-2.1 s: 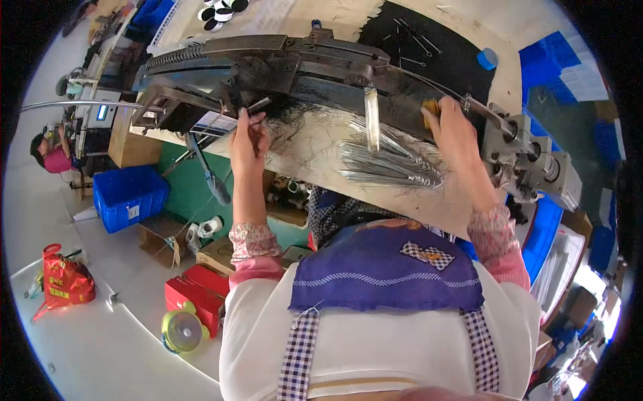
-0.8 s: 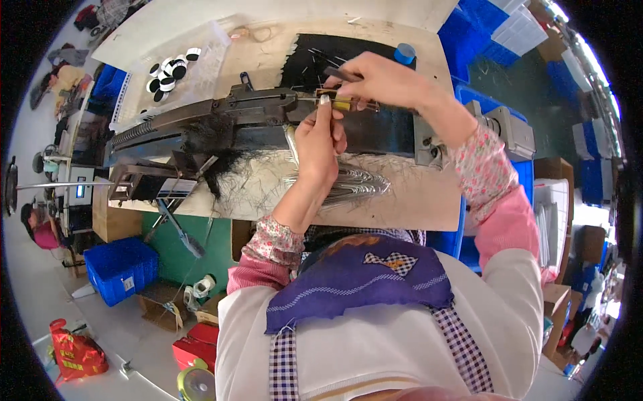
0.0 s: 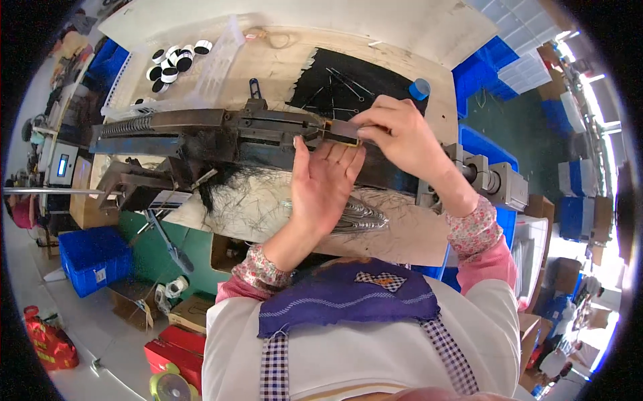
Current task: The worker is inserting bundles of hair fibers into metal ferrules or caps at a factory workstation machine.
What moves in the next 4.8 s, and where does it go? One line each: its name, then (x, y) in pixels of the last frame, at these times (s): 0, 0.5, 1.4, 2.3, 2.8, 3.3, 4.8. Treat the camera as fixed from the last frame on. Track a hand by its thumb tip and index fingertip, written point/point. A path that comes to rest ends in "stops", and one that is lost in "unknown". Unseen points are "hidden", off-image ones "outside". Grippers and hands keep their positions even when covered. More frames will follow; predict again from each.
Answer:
yellow grooved fiber holder: (341, 138) (343, 134) (355, 150) (362, 164) stops
small flat metal plate: (345, 129) (343, 124) (380, 216) hidden hidden (381, 166) (327, 125)
silver clamp lever: (316, 181) (316, 181) (316, 181) (316, 181) (316, 181) (251, 162) (304, 176)
U-shaped brush wire: hidden hidden hidden (422, 227) (338, 202) (211, 169) hidden
left hand: (294, 136)/(347, 131) (295, 127)/(347, 126) (340, 147)/(348, 143) (241, 230)/(197, 205) (300, 202)/(308, 202) (207, 172)/(219, 166) (323, 173)/(313, 164)
right hand: (364, 131)/(359, 127) (363, 124)/(358, 116) (389, 220)/(385, 207) (443, 223)/(445, 220) (407, 153)/(401, 141) (395, 163)/(381, 149) (327, 134)/(325, 125)

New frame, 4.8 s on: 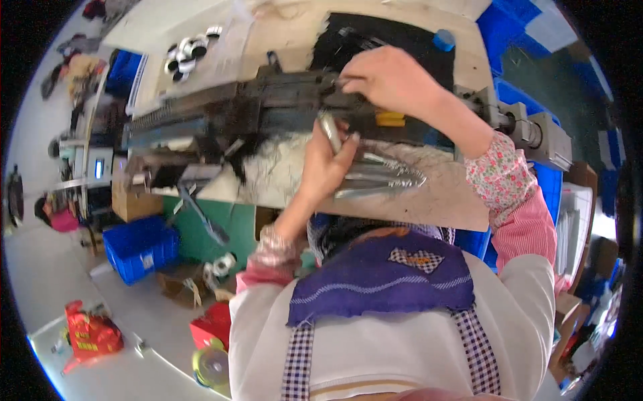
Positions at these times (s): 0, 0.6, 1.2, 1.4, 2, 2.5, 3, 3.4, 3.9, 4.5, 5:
yellow grooved fiber holder: (390, 118) (402, 131) (433, 76) (358, 88) (362, 83) (363, 91) (366, 86) (356, 83) (374, 96) (387, 111) (387, 111)
small flat metal plate: (349, 80) hidden hidden hidden (376, 47) (364, 79) (367, 73) (365, 71) (404, 126) (429, 173) (456, 191)
silver clamp lever: (330, 132) (343, 137) stops
blue-handled cutter lever: (215, 232) (215, 232) (215, 232) (215, 232) (215, 232) (215, 232) (215, 232) (215, 232) (215, 232) (181, 239) (217, 231)
left hand: (353, 130)/(342, 123) (235, 156)/(249, 154) (368, 87)/(380, 100) (369, 89)/(380, 101) (325, 77)/(383, 72) (313, 93)/(366, 81) (312, 80)/(369, 75) (304, 89)/(358, 85) (352, 99)/(367, 95) (195, 235)/(163, 238) (413, 213)/(410, 166)
right hand: (351, 89)/(348, 80) (415, 121)/(422, 116) (451, 75)/(442, 58) (378, 85)/(369, 83) (385, 75)/(374, 59) (386, 81)/(378, 74) (386, 79)/(379, 72) (388, 93)/(385, 70) (414, 151)/(411, 134) (421, 179)/(424, 169) (458, 194)/(447, 170)

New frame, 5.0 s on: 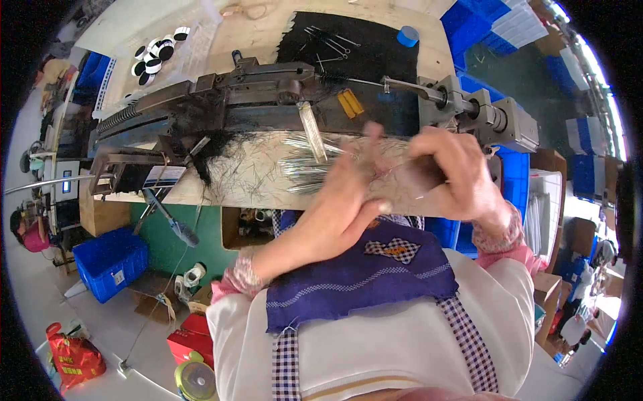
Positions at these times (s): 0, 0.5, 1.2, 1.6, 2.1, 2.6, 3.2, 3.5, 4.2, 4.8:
yellow grooved fiber holder: (350, 102) (350, 102) (350, 102) (350, 102) (350, 102) (355, 93) (439, 146) (352, 66) (355, 88) (330, 78)
small flat metal plate: (424, 173) (364, 89) (375, 72) (334, 72) (306, 77) (320, 67) (336, 57) (343, 52) (354, 70) hidden
silver clamp lever: (312, 132) (312, 116) (233, 127) (258, 125) (295, 125) (299, 124) (299, 124) (299, 124) (299, 124) hidden
U-shaped brush wire: (390, 169) (382, 129) (373, 91) (310, 67) (327, 72) (343, 77) stops
left hand: (381, 199)/(376, 153) (334, 122)/(352, 141) (374, 96)/(373, 105) (272, 97)/(275, 90) (319, 127)/(307, 119) (197, 147)/(211, 145) (364, 85)/(369, 101) (338, 83)/(348, 93) (335, 82)/(348, 95) (289, 74)/(348, 70)
right hand: (426, 177)/(414, 154) (387, 91)/(370, 77) (384, 81)/(378, 70) (337, 79)/(333, 67) (313, 83)/(313, 72) (367, 92)/(371, 77) (447, 137)/(446, 125) (370, 65)/(357, 57) (359, 82)/(350, 76) (370, 55)/(354, 33)

